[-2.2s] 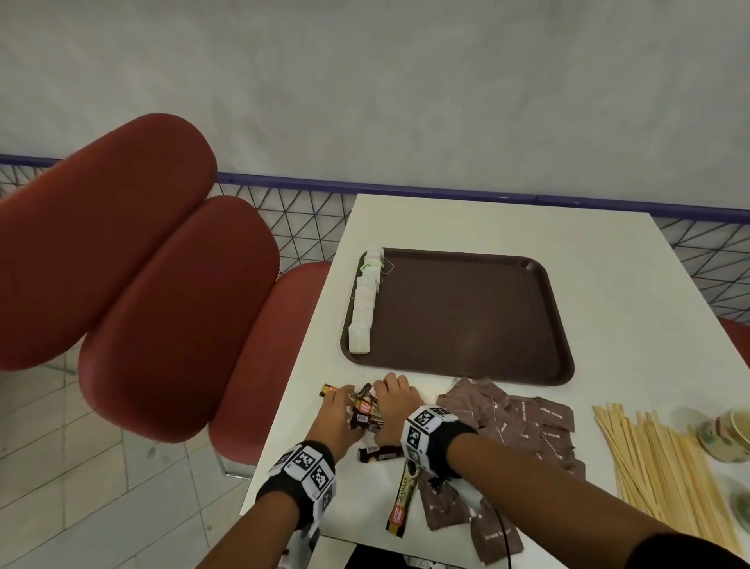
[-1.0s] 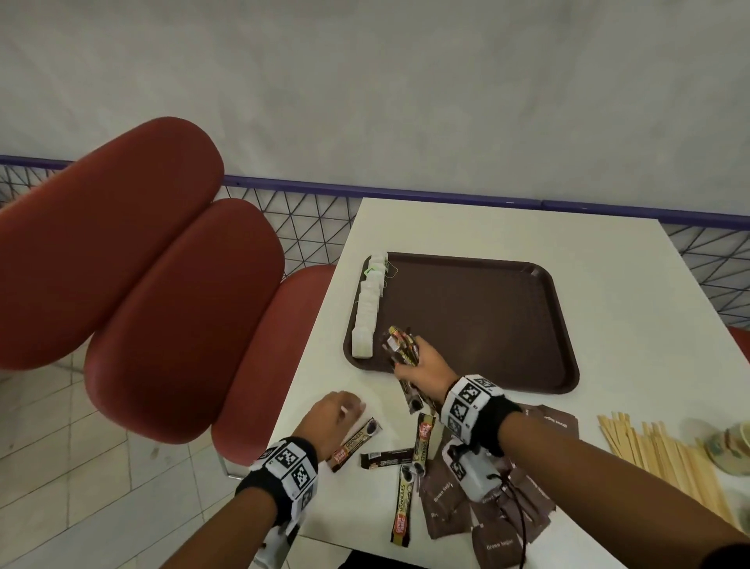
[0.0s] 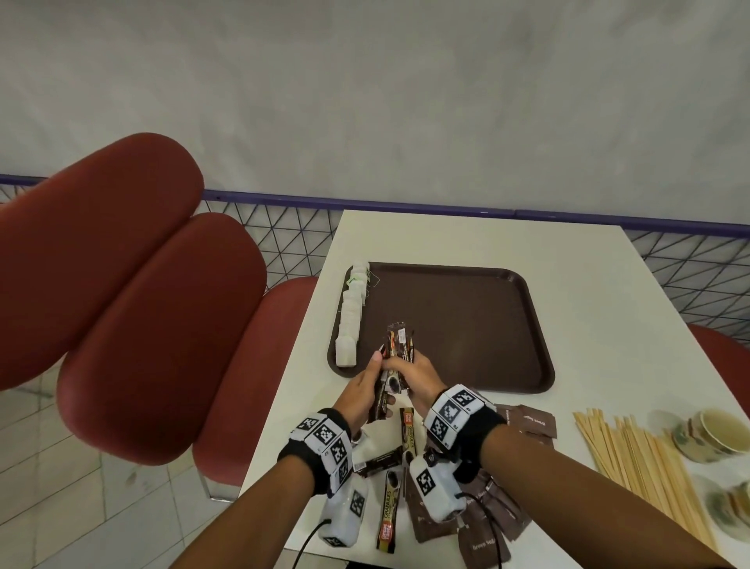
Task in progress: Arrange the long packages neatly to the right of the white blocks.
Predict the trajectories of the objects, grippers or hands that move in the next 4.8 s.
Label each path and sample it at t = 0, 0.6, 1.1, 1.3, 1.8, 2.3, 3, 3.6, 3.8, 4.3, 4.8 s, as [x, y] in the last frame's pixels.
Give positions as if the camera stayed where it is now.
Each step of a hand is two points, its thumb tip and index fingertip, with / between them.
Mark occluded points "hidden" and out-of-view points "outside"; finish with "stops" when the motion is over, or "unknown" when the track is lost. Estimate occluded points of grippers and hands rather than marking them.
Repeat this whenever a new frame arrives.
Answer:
bunch of long coffee sachets: [395, 361] [383, 366] [389, 374] [392, 376] [385, 373] [369, 360] [315, 338] [305, 317] [304, 317] [304, 316] [317, 315]
long gold-and-black coffee sachet: hidden hidden hidden hidden hidden [426, 350] [398, 324] [401, 275] [396, 271] stops
left hand: [378, 352]/[398, 371] [377, 337]/[387, 351] [395, 357]/[407, 370] [403, 364]/[411, 375] [399, 368]/[399, 363] [386, 352]/[380, 346] [330, 332]/[325, 326] [320, 311]/[315, 311] [319, 307]/[314, 309] [320, 309]/[316, 306] [332, 307]/[326, 305]
right hand: [379, 360]/[379, 351] [373, 382]/[366, 361] [390, 392]/[383, 383] [398, 389]/[384, 382] [401, 381]/[375, 367] [417, 361]/[414, 358] [409, 341]/[407, 325] [408, 282]/[415, 274] [399, 275]/[407, 270] [392, 289]/[392, 276] [388, 290]/[392, 273]

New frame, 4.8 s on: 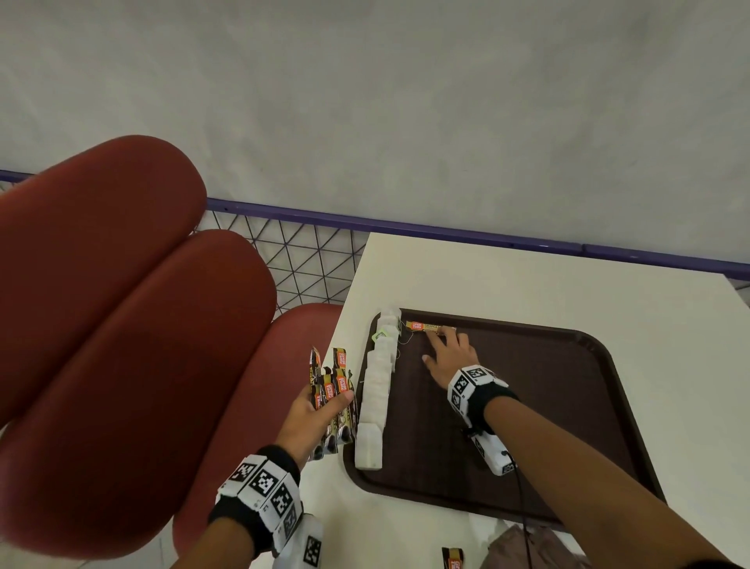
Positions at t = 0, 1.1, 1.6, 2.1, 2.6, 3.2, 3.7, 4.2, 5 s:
bunch of long coffee sachets: [332, 399] [358, 396] [340, 400] [322, 395] [328, 396] [339, 394] [363, 392] [354, 403] [325, 401]
long gold-and-black coffee sachet: hidden [415, 378] [444, 369] [431, 342] stops
long gold-and-black coffee sachet: hidden hidden hidden hidden hidden hidden [381, 400] [432, 352] [417, 357]
left hand: [353, 391]/[345, 382] [382, 393]/[368, 383] [364, 393]/[353, 385] [347, 385]/[336, 379] [350, 386]/[341, 381] [362, 387]/[351, 378] [384, 385]/[375, 373] [375, 400]/[372, 397] [342, 394]/[338, 392]
right hand: [425, 352]/[430, 326] [432, 407]/[427, 390] [466, 375]/[467, 367] [441, 350]/[444, 333] [418, 361]/[428, 335] [403, 364]/[407, 347] [380, 424]/[394, 424] [442, 372]/[455, 371] [430, 362]/[418, 347]

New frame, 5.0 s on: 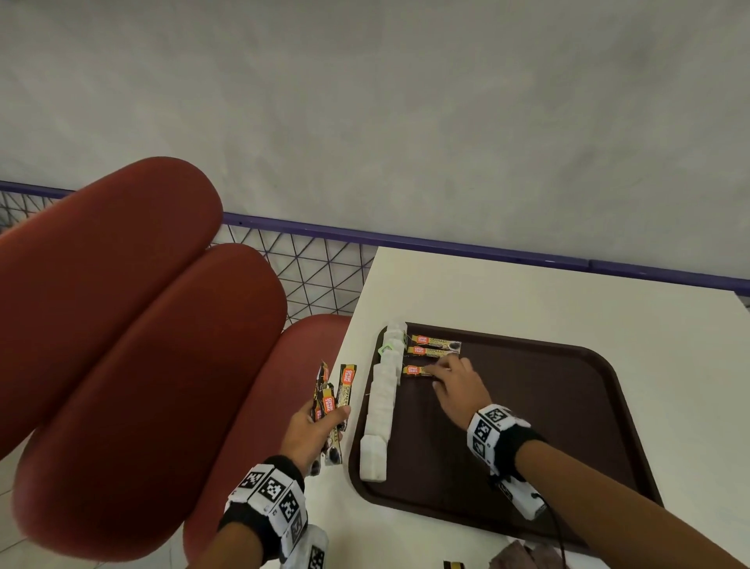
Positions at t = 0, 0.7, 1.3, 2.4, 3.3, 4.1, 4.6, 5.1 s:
bunch of long coffee sachets: [332, 413] [337, 412] [346, 413] [315, 414] [326, 415] [357, 412] [355, 418] [322, 426]
long gold-and-black coffee sachet: [345, 393] [356, 393] [373, 396] [431, 379] stops
long gold-and-black coffee sachet: hidden hidden hidden hidden hidden [381, 417] [417, 388] [430, 391]
left hand: [348, 407]/[344, 404] [354, 407]/[349, 405] [371, 413]/[363, 408] [349, 408]/[330, 413] [346, 404]/[340, 409] [388, 411]/[380, 409] [384, 410]/[377, 420] [349, 412]/[343, 422]
right hand: [435, 377]/[423, 361] [425, 378]/[428, 357] [380, 396]/[381, 408] [445, 382]/[435, 362] [422, 400]/[423, 370] [388, 446]/[393, 450] [440, 412]/[440, 411] [457, 395]/[460, 390]

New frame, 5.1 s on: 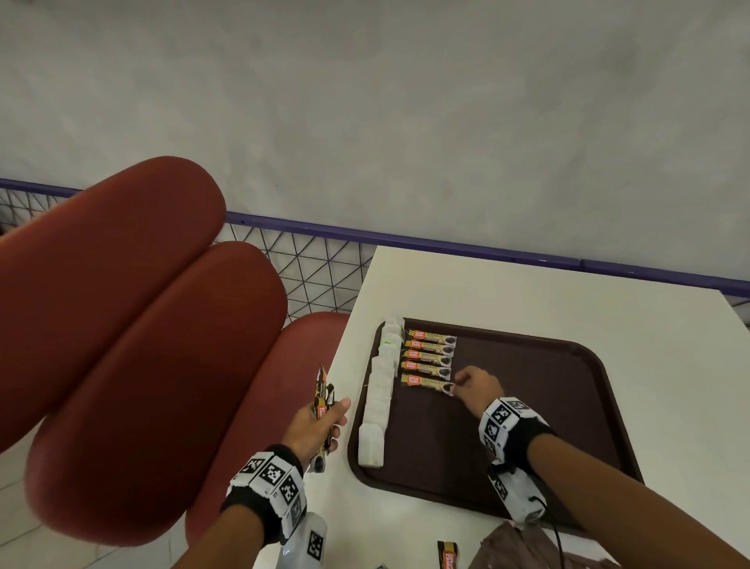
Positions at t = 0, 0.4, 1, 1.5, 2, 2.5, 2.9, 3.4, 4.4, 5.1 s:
bunch of long coffee sachets: [322, 413] [324, 411] [329, 410] [355, 406] [354, 415] [353, 406] [362, 411] [338, 418] [328, 419] [336, 417]
long gold-and-black coffee sachet: hidden hidden hidden hidden [389, 410] [392, 400] [407, 390] [424, 422] [413, 402] [418, 389]
left hand: [349, 400]/[342, 410] [342, 401]/[344, 404] [350, 399]/[348, 402] [375, 406]/[375, 407] [376, 411]/[382, 413] [373, 411]/[374, 412] [382, 419]/[382, 421] [361, 422]/[359, 426] [343, 421]/[348, 425] [351, 420]/[359, 423]
right hand: [452, 386]/[455, 382] [432, 397]/[427, 372] [424, 396]/[423, 368] [383, 394]/[374, 378] [403, 392]/[407, 395] [397, 398]/[404, 406] [409, 388]/[412, 387] [439, 409]/[423, 416] [424, 416]/[411, 389] [416, 410]/[408, 379]

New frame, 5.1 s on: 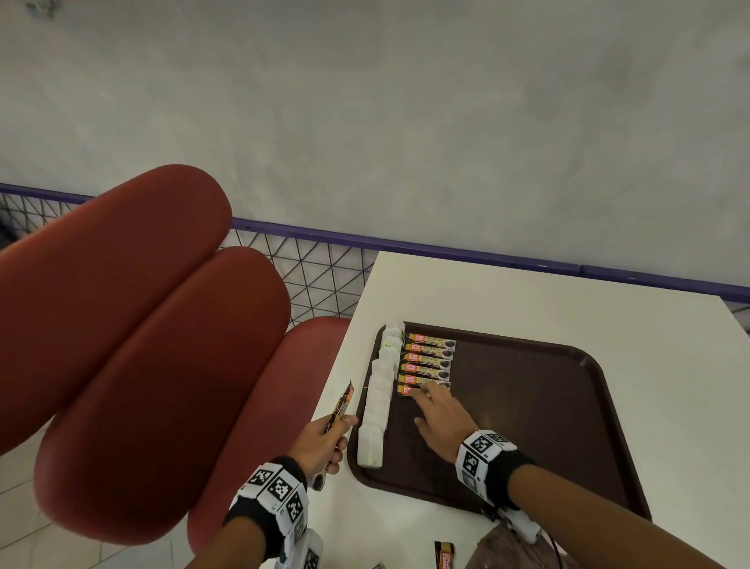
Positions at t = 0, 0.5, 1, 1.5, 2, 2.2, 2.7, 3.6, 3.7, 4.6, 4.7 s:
long gold-and-black coffee sachet: hidden [364, 414] [391, 411] [391, 414] [420, 408] [417, 406] [415, 406] hidden hidden [417, 405] [417, 405]
long gold-and-black coffee sachet: hidden hidden [341, 420] [345, 408] [328, 432] [314, 425] [329, 431] [382, 409] [382, 411] [416, 421] [417, 419]
left hand: [350, 420]/[359, 423] [373, 436]/[367, 444] [363, 403]/[366, 419] [370, 408]/[368, 412] [330, 397]/[339, 396] [319, 384]/[334, 386] [323, 391]/[336, 386] [362, 403]/[365, 399] [361, 407]/[364, 406] [337, 442]/[337, 432] [338, 452]/[339, 441]
right hand: [414, 411]/[407, 381] [367, 407]/[371, 416] [392, 414]/[392, 412] [403, 421]/[400, 405] [429, 407]/[426, 391] [427, 406]/[426, 389] [421, 407]/[422, 389] [403, 413]/[401, 405] [403, 418]/[402, 405] [431, 424]/[433, 407] [431, 424]/[434, 406]

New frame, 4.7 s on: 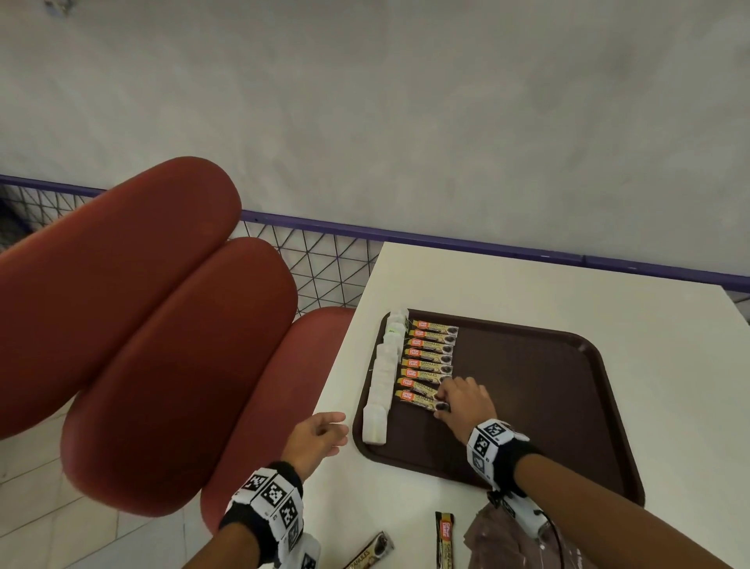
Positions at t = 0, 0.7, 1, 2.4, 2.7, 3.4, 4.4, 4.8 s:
long gold-and-black coffee sachet: [369, 553] outside outside [399, 565] [370, 527] [371, 480] [359, 477] [352, 480]
long black coffee sachet: hidden outside outside outside [376, 536] [377, 476] [364, 476] [358, 480]
long gold-and-black coffee sachet: [445, 541] [442, 563] [430, 557] outside [415, 549] [432, 468] [443, 437] [455, 424]
long gold-and-black coffee sachet: hidden outside outside outside [418, 549] [408, 496] [399, 508] [392, 511]
left hand: [344, 429]/[345, 418] outside/[363, 533] outside/[361, 539] outside/[378, 534] [359, 521]/[350, 516] [377, 482]/[372, 484] [377, 491]/[365, 478] [370, 495]/[358, 484]
right hand: [433, 405]/[436, 388] [461, 539]/[429, 538] [453, 563]/[438, 551] outside [433, 535]/[436, 531] [435, 495]/[434, 496] [448, 456]/[458, 451] [459, 429]/[462, 410]

